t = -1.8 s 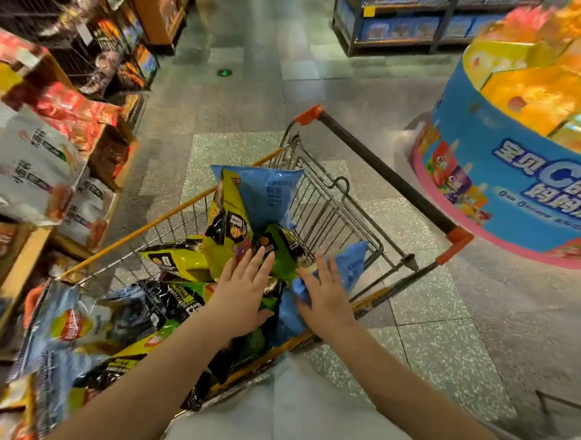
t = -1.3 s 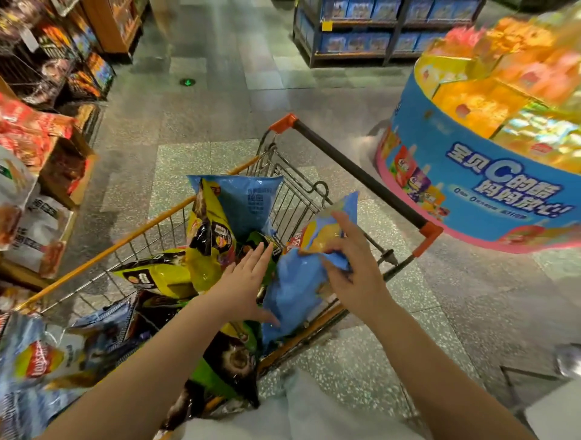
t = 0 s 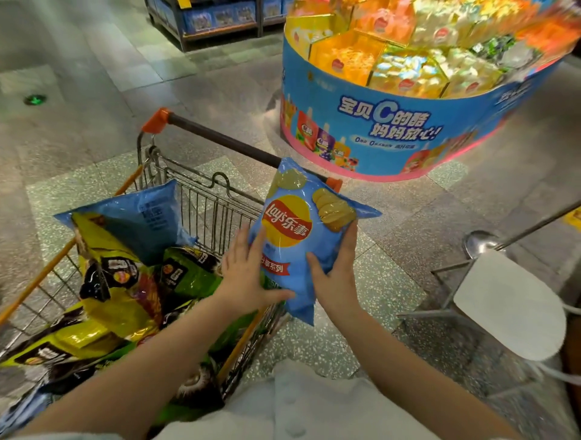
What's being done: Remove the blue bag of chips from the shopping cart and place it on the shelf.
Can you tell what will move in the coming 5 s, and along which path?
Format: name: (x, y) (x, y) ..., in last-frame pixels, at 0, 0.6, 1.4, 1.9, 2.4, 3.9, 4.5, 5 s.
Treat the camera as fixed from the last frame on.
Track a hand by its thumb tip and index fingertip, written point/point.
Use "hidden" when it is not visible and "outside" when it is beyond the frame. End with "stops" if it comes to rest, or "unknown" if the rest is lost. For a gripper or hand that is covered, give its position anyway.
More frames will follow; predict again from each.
blue Lay's chip bag: (301, 236) (307, 237) (291, 209) (188, 253) hidden hidden hidden hidden
left hand: (301, 293)/(260, 224) (298, 284)/(265, 211) (284, 278)/(236, 205) (234, 347)/(109, 289) unknown
right hand: (305, 248)/(351, 214) (298, 278)/(334, 236) (303, 266)/(325, 203) (240, 309)/(221, 220) unknown

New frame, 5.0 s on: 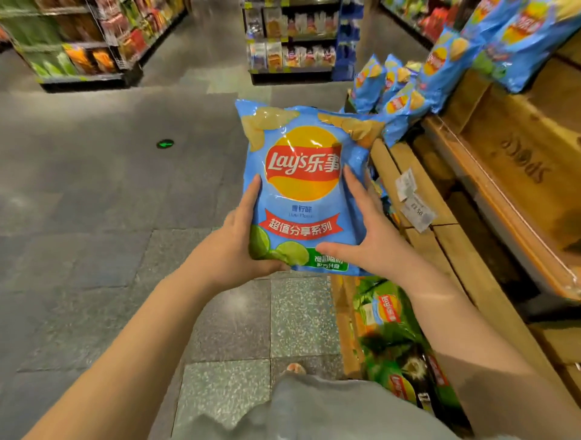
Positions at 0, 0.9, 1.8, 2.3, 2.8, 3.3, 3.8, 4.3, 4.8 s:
blue Lay's chip bag: (304, 186) (292, 64) (422, 45) (456, 61) (473, 91) (470, 99) (472, 102) (465, 91) (469, 82)
left hand: (287, 264)/(252, 175) (269, 102)/(272, 50) (390, 68)/(404, 27) (428, 89)/(443, 43) (436, 105)/(458, 85) (439, 110)/(459, 93) (442, 112)/(465, 97) (444, 97)/(458, 76) (451, 94)/(475, 63)
right hand: (317, 244)/(346, 164) (282, 99)/(311, 55) (400, 81)/(437, 47) (432, 93)/(465, 55) (443, 125)/(477, 90) (447, 130)/(474, 96) (450, 125)/(476, 100) (446, 116)/(473, 95) (452, 106)/(482, 94)

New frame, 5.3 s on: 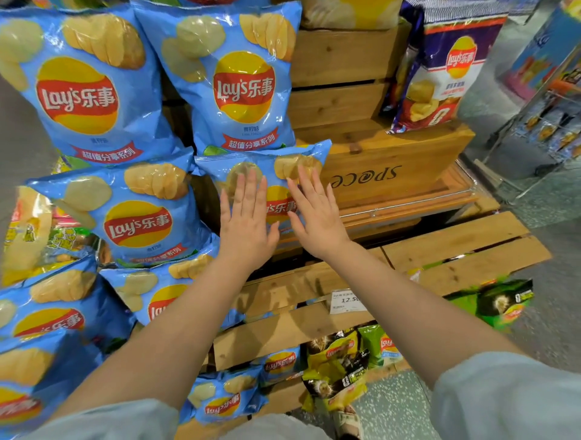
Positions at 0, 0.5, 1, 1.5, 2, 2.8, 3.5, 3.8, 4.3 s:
left hand: (274, 220)/(257, 175) (331, 261)/(318, 208) outside outside outside outside outside outside outside
right hand: (291, 210)/(291, 178) (338, 251)/(343, 217) outside outside outside outside outside outside outside

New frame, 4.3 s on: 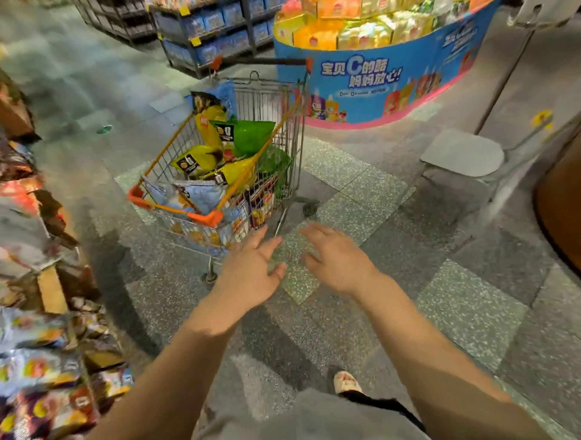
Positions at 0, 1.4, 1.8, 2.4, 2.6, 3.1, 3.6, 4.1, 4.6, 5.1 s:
blue Lay's chip bag: (218, 98) (218, 98) (218, 98) (218, 83) (218, 84) (221, 42) (244, 37) (255, 42) (264, 49) (268, 53)
left hand: (285, 261)/(279, 230) (226, 101)/(216, 85) (224, 87)/(211, 70) (214, 94)/(199, 77) (214, 95)/(197, 75) (214, 93)/(189, 77) (250, 80)/(227, 61) (263, 73)/(243, 57) (269, 77)/(255, 66) (264, 94)/(244, 64)
right hand: (299, 252)/(298, 222) (233, 92)/(228, 70) (223, 84)/(215, 67) (209, 97)/(203, 91) (209, 97)/(207, 96) (221, 68)/(218, 62) (253, 45)/(247, 40) (261, 56)/(261, 41) (267, 61)/(277, 39) (275, 60)/(282, 43)

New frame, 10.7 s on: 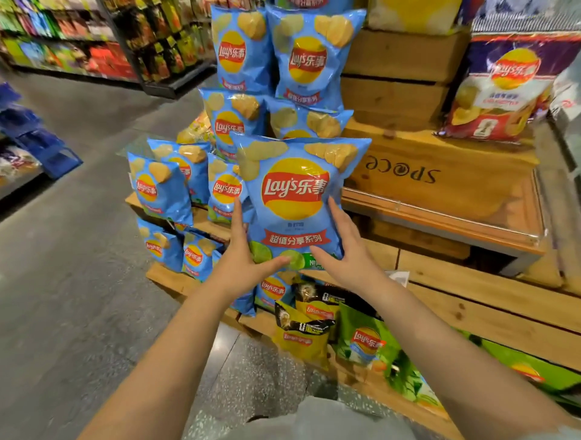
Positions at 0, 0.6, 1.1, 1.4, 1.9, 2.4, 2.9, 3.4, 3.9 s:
blue Lay's chip bag: (295, 201) (295, 179) (290, 197) (289, 203) (284, 198) (286, 203) stops
left hand: (291, 253)/(235, 193) (276, 206)/(266, 169) (276, 222)/(274, 195) (276, 224)/(275, 200) (274, 220)/(279, 191) (280, 221)/(282, 191) (301, 222)/(310, 199) (298, 230)/(307, 204) (291, 216)/(291, 181)
right hand: (310, 246)/(332, 196) (291, 211)/(319, 173) (289, 224)/(313, 191) (288, 229)/(309, 200) (280, 239)/(294, 208) (301, 234)/(303, 207) (334, 251)/(353, 227) (332, 259)/(341, 246) (316, 226)/(333, 213)

